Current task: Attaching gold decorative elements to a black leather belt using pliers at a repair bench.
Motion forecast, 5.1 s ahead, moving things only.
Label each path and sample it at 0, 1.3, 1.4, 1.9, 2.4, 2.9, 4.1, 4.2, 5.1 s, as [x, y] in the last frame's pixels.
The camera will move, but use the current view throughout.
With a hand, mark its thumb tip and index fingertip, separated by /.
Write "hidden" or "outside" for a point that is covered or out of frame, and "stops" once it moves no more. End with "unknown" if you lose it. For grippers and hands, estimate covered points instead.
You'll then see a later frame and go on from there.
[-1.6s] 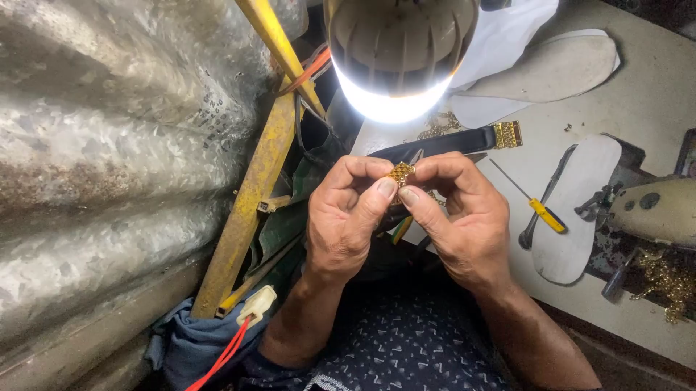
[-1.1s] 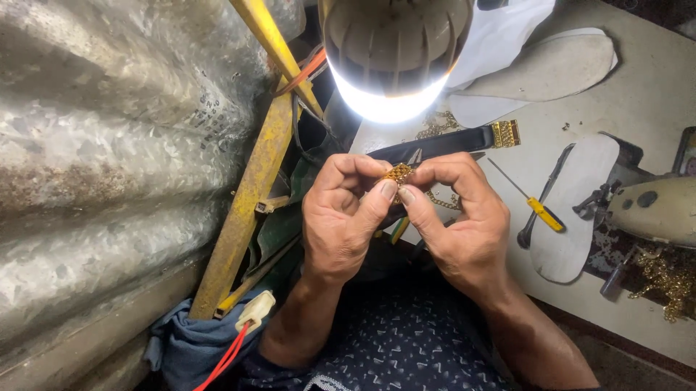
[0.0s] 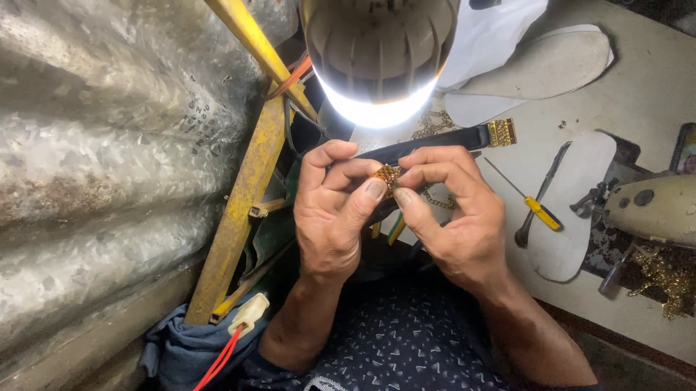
black leather belt with gold link ends: [413, 147] [407, 146] [408, 146] [402, 148] stops
left hand: [376, 184]/[351, 146] [373, 184]/[353, 147] [373, 184]/[351, 148] [385, 189]/[354, 152] [382, 192]/[359, 166] [387, 191]/[362, 156] [383, 193]/[357, 158] [382, 192]/[357, 159] [389, 193]/[359, 154]

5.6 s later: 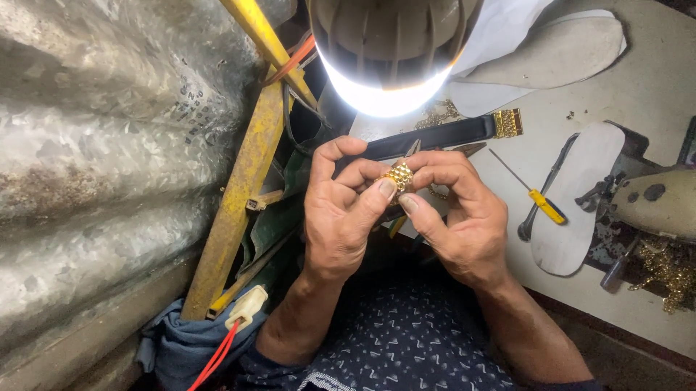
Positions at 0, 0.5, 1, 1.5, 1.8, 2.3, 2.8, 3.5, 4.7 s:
left hand: [386, 186]/[363, 149] [392, 189]/[364, 157] [393, 188]/[365, 149] [399, 194]/[371, 152] [397, 193]/[375, 152] [400, 191]/[380, 156] [398, 189]/[372, 160] [396, 192]/[370, 165] [394, 194]/[367, 164]
right hand: [406, 196]/[413, 188] [412, 193]/[414, 183] [413, 195]/[415, 183] [419, 193]/[422, 185] [424, 194]/[424, 185] [422, 187]/[426, 176] [420, 187]/[424, 180] [418, 189]/[417, 178] [410, 192]/[406, 175]

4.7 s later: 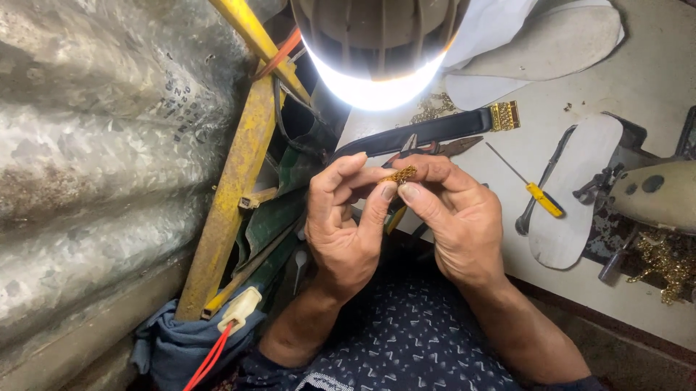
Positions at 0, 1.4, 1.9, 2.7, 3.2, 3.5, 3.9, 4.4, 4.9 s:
black leather belt with gold link ends: [398, 137] [398, 138] [434, 169] [414, 189] [393, 156] [392, 146] [401, 142] [409, 142] [405, 147]
left hand: [389, 190]/[361, 160] [388, 195]/[383, 181] [378, 221]/[359, 198] [402, 231]/[387, 200] [376, 179]/[367, 150] [373, 177]/[373, 151] [381, 179]/[382, 150] [389, 183]/[380, 146] [380, 187]/[370, 149]
right hand: [406, 187]/[402, 171] [412, 202]/[414, 202] [450, 199]/[448, 193] [438, 210]/[443, 201] [417, 165]/[418, 157] [412, 164]/[411, 154] [434, 172]/[438, 161] [439, 179]/[443, 173] [408, 226]/[412, 215]

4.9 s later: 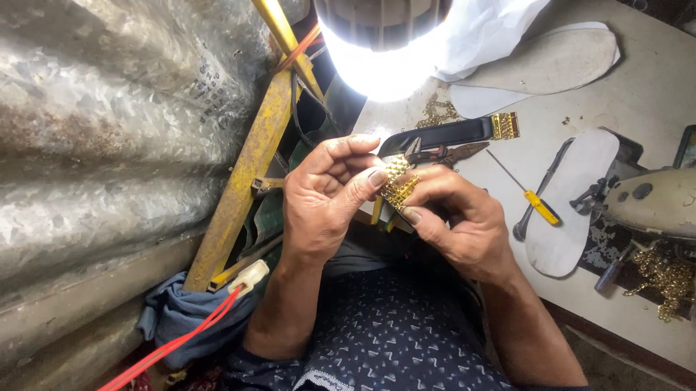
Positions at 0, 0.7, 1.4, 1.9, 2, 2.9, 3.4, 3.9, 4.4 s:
left hand: [380, 174]/[374, 140] [370, 176]/[370, 155] [380, 193]/[379, 194] [385, 195]/[391, 187] [389, 195]/[391, 188] [378, 188]/[381, 180] [369, 193]/[375, 187] [367, 192]/[376, 185] [365, 196]/[372, 191]
right hand: [404, 209]/[408, 199] [393, 207]/[396, 200] [393, 213]/[394, 207] [404, 216]/[410, 211] [403, 216]/[408, 211] [429, 203]/[441, 195] [406, 204]/[423, 189] [399, 209]/[429, 190] [390, 209]/[415, 188]

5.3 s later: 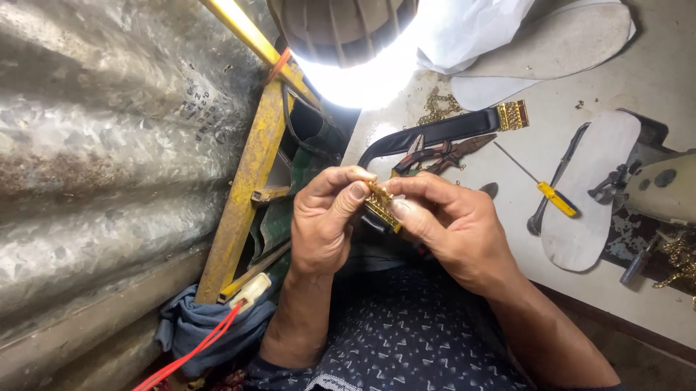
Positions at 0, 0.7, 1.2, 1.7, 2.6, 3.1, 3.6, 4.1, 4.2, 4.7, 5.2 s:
black leather belt with gold link ends: [398, 140] [393, 140] [386, 142] [381, 144] [379, 141] [402, 119] [383, 171] [382, 169] [383, 170] [378, 176] [380, 178]
left hand: [364, 187]/[367, 178] [375, 186]/[377, 179] [370, 187]/[372, 178] [371, 187]/[373, 180] [377, 170]/[382, 162] [373, 146]/[375, 140] [364, 136]/[359, 130] [364, 138]/[363, 122] [369, 139]/[368, 130] [363, 133]/[372, 133] [365, 134]/[372, 135]
right hand: [398, 207]/[383, 191] [400, 196]/[404, 189] [399, 194]/[398, 186] [406, 197]/[398, 194] [417, 176]/[411, 173] [407, 151]/[405, 147] [400, 145]/[405, 138] [390, 144]/[392, 124] [395, 148]/[399, 126] [391, 149]/[387, 133] [389, 148]/[386, 129]

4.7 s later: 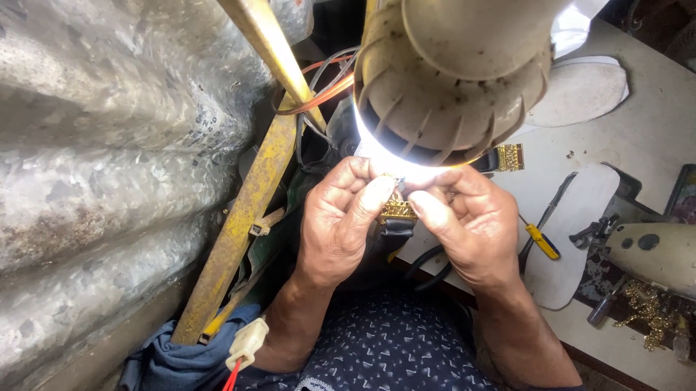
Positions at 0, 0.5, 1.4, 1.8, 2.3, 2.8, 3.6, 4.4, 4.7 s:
black leather belt with gold link ends: [397, 226] [398, 228] [399, 224] [404, 236] [393, 175] [386, 178] [490, 223] [464, 233] [443, 232]
dark-handled cutting pliers: [433, 264] [433, 264] [433, 264] [433, 264] [433, 264] [433, 264] [433, 264] [460, 255] [453, 253]
left hand: [387, 181]/[395, 180] [388, 181]/[394, 181] [393, 189]/[393, 179] [385, 195]/[389, 184] [399, 201]/[397, 189] [372, 213]/[372, 192] [440, 244]/[461, 228] [455, 290]/[441, 274] [447, 284]/[434, 263]
right hand: [412, 199]/[410, 181] [409, 195]/[407, 176] [404, 196]/[404, 182] [415, 201]/[411, 197] [410, 204]/[409, 198] [452, 199]/[445, 189] [693, 243]/[690, 241] [579, 220]/[591, 214] [545, 208]/[556, 197]

